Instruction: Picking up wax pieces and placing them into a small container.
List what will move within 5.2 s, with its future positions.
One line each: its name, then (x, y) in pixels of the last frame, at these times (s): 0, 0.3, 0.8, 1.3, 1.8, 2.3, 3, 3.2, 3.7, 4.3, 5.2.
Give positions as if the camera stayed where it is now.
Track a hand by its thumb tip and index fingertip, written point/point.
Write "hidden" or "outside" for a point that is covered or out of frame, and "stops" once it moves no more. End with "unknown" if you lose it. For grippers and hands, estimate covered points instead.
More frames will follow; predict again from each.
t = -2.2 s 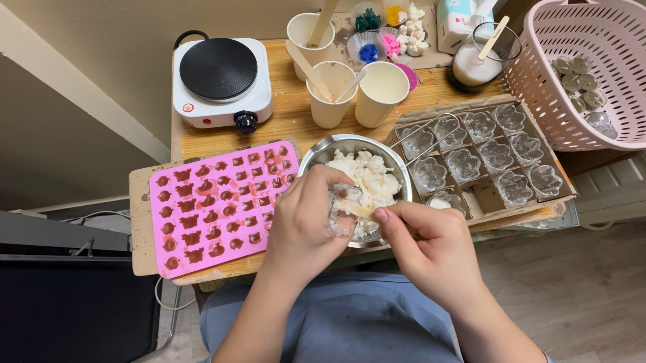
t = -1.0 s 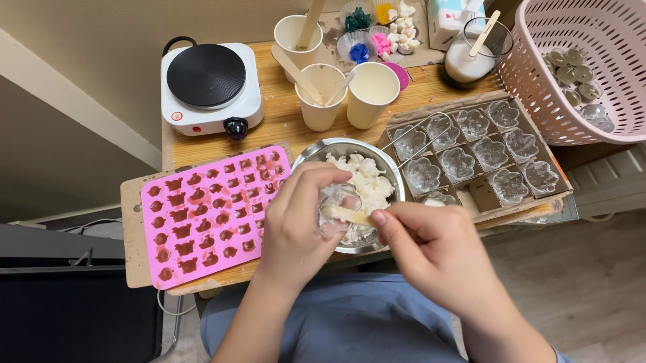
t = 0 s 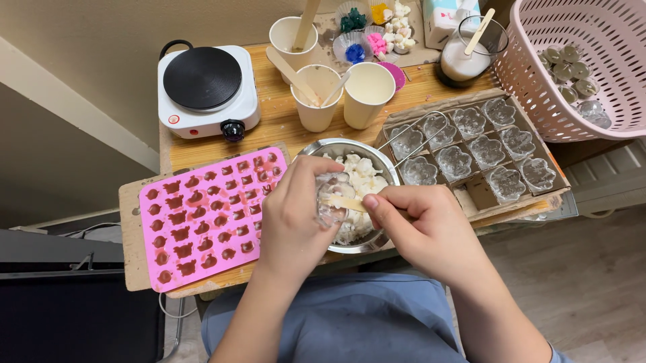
small clear flower-shaped glass cup: (332, 198) (333, 198) (325, 194) (332, 203) (345, 220) (347, 221) (343, 214) (349, 219) (343, 219) (330, 183) (323, 169)
wooden craft stick: (350, 204) (348, 204) (337, 206) (358, 213) (355, 235) (350, 242) (368, 207) (360, 213) (357, 199) (352, 168) (352, 155)
left hand: (340, 211)/(332, 170) (341, 208)/(331, 170) (333, 207)/(319, 166) (351, 214)/(334, 174) (354, 238)/(352, 194) (358, 232)/(348, 194) (367, 228)/(349, 181) (363, 217)/(349, 187) (346, 223)/(353, 193) (330, 198)/(342, 164) (306, 169)/(325, 151)
right hand: (369, 202)/(383, 229) (366, 203)/(379, 231) (355, 204)/(365, 227) (378, 222)/(381, 220) (417, 271)/(384, 227) (389, 283)/(371, 240) (424, 249)/(403, 210) (406, 257)/(386, 219) (378, 217)/(360, 201) (379, 182)/(379, 168) (383, 174)/(370, 158)

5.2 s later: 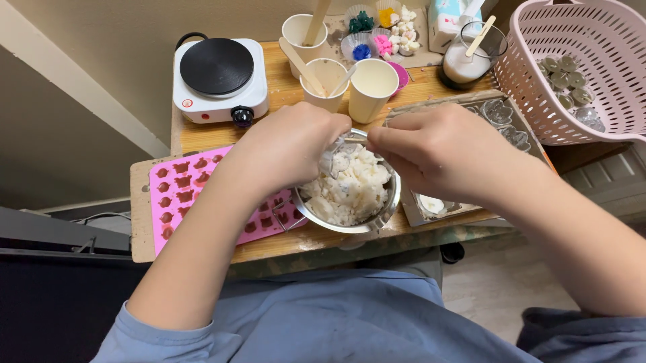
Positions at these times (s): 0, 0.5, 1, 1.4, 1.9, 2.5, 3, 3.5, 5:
small clear flower-shaped glass cup: (329, 156) (339, 159) (335, 166) (345, 183) (341, 178) (340, 183) (335, 170) (336, 165) (341, 176)
wooden craft stick: (357, 140) (356, 153) (356, 156) (354, 167) (357, 163) (352, 170) (347, 157) (355, 156) (356, 168)
left hand: (313, 156)/(331, 140) (317, 163)/(336, 148) (328, 183)/(349, 153) (330, 200)/(368, 169) (331, 190)/(363, 162) (320, 189)/(349, 170) (333, 184)/(348, 147) (324, 172)/(338, 135) (337, 183)/(346, 141)
right hand: (387, 160)/(375, 144) (371, 166)/(373, 158) (380, 169)/(377, 161) (382, 182)/(365, 165) (391, 178)/(367, 162) (387, 177)/(362, 170) (379, 169)/(360, 156) (368, 169)/(367, 165) (374, 172)/(381, 190)

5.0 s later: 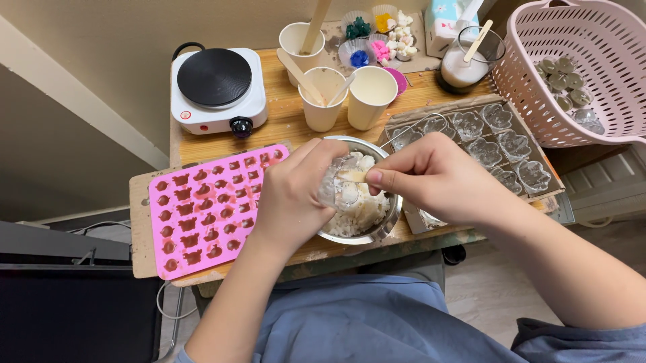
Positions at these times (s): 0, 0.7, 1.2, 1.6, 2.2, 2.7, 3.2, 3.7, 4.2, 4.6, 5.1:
small clear flower-shaped glass cup: (339, 186) (339, 181) (342, 185) (331, 170) (336, 183) (345, 182) (343, 178) (345, 174) (341, 166) (330, 163) (321, 159)
left hand: (335, 192)/(344, 151) (337, 188)/(344, 152) (350, 192)/(352, 158) (333, 191)/(339, 142) (311, 190)/(345, 161) (325, 195)/(346, 162) (324, 189)/(346, 162) (325, 172)/(346, 157) (333, 159)/(344, 150) (322, 152)/(338, 138) (307, 159)/(329, 135)
right hand: (372, 180)/(380, 198) (370, 188)/(365, 183) (366, 185)/(367, 186) (387, 178)/(385, 171) (383, 191)/(367, 173) (391, 195)/(370, 175) (383, 196)/(362, 180) (390, 194)/(371, 170) (381, 199)/(367, 182) (379, 207)/(366, 187) (393, 204)/(372, 183)

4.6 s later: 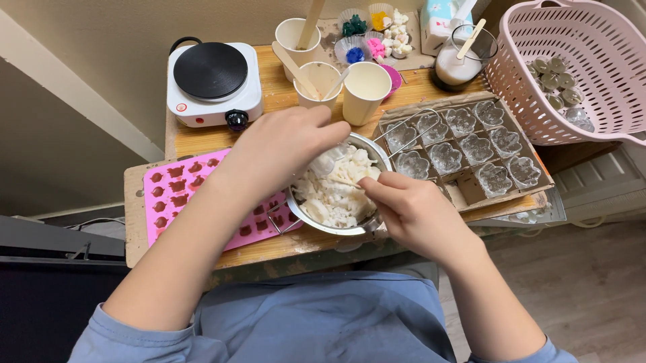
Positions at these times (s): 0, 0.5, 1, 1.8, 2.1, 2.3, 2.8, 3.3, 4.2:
small clear flower-shaped glass cup: (325, 159) (316, 155) (302, 165) (333, 192) (335, 194) (331, 189) (338, 184) (328, 173) (332, 178)
wooden craft stick: (347, 184) (355, 181) (365, 187) (354, 192) (351, 193) (346, 188) (349, 180) (342, 168) (342, 171)
left hand: (317, 148)/(332, 134) (302, 155)/(324, 132) (315, 188)/(307, 141) (342, 195)/(337, 164) (342, 195)/(339, 167) (337, 189)/(333, 160) (337, 200)/(333, 152) (340, 180)/(335, 146) (346, 188)/(340, 152)
right hand: (373, 202)/(360, 183) (386, 200)/(366, 178) (398, 203)/(377, 179) (373, 209)/(371, 197) (364, 202)/(362, 195) (363, 195)/(358, 188) (367, 179)/(358, 187) (361, 180)/(363, 174) (359, 171)/(363, 185)

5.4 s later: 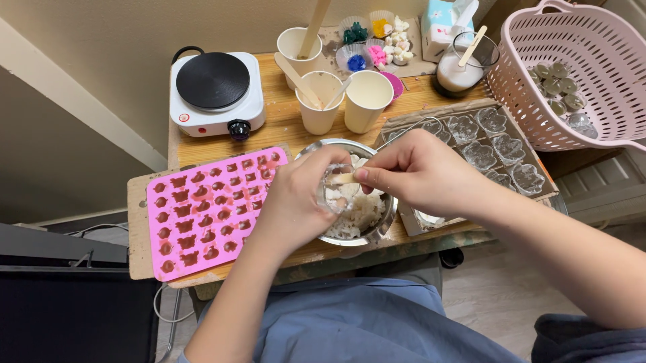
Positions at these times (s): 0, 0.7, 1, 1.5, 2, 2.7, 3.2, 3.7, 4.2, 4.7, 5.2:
small clear flower-shaped glass cup: (337, 188) (338, 188) (337, 198) (337, 177) (338, 181) (324, 165) (332, 169) (335, 164) (328, 165) (333, 163) (326, 160)
wooden craft stick: (345, 178) (344, 180) (343, 186) (341, 178) (340, 184) (353, 159) (344, 172) (345, 170) (351, 181) (344, 171) (351, 164)
left hand: (346, 198)/(345, 164) (346, 199)/(347, 166) (343, 215)/(353, 182) (333, 187)/(338, 150) (345, 191)/(341, 155) (315, 182)/(335, 138) (316, 173)/(341, 143) (323, 166)/(341, 141) (323, 156)/(342, 133) (326, 160)/(338, 142) (315, 165)/(330, 137)
right hand: (359, 177)/(364, 188) (360, 180)/(370, 192) (360, 187)/(369, 189) (354, 173)/(372, 202) (353, 180)/(367, 210) (379, 166)/(387, 162) (358, 190)/(350, 177) (357, 177)/(350, 178) (376, 186)/(368, 175) (360, 188)/(353, 175) (370, 176)/(365, 167)

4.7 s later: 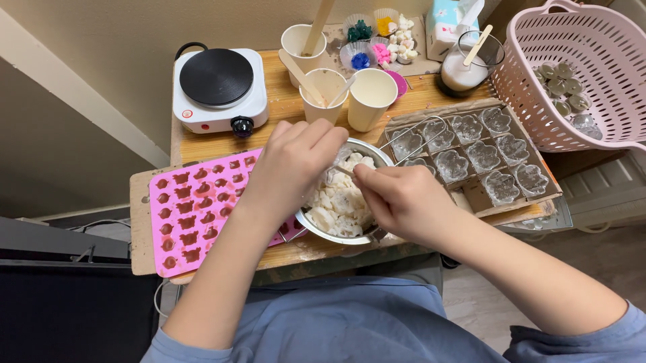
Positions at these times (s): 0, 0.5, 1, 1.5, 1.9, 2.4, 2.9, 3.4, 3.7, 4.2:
small clear flower-shaped glass cup: (334, 163) (327, 160) (334, 162) (335, 168) (337, 173) (336, 171) (337, 173) (311, 164) (322, 171) (337, 189)
wooden craft stick: (345, 171) (352, 164) (343, 185) (350, 169) (348, 185) (355, 175) (360, 173) (361, 196) (374, 194) (370, 192)
left hand: (327, 160)/(340, 142) (317, 165)/(331, 137) (320, 168)/(339, 136) (333, 180)/(345, 141) (320, 185)/(345, 146) (328, 168)/(348, 149) (323, 177)/(351, 153) (320, 177)/(318, 135) (338, 199)/(333, 142) (349, 191)/(347, 162)
right hand: (361, 188)/(355, 175) (371, 176)/(366, 167) (357, 199)/(351, 186) (371, 189)/(362, 172) (372, 200)/(359, 186) (371, 188)/(361, 172) (385, 186)/(370, 172) (389, 203)/(376, 186) (404, 202)/(391, 184) (396, 204)/(394, 192)

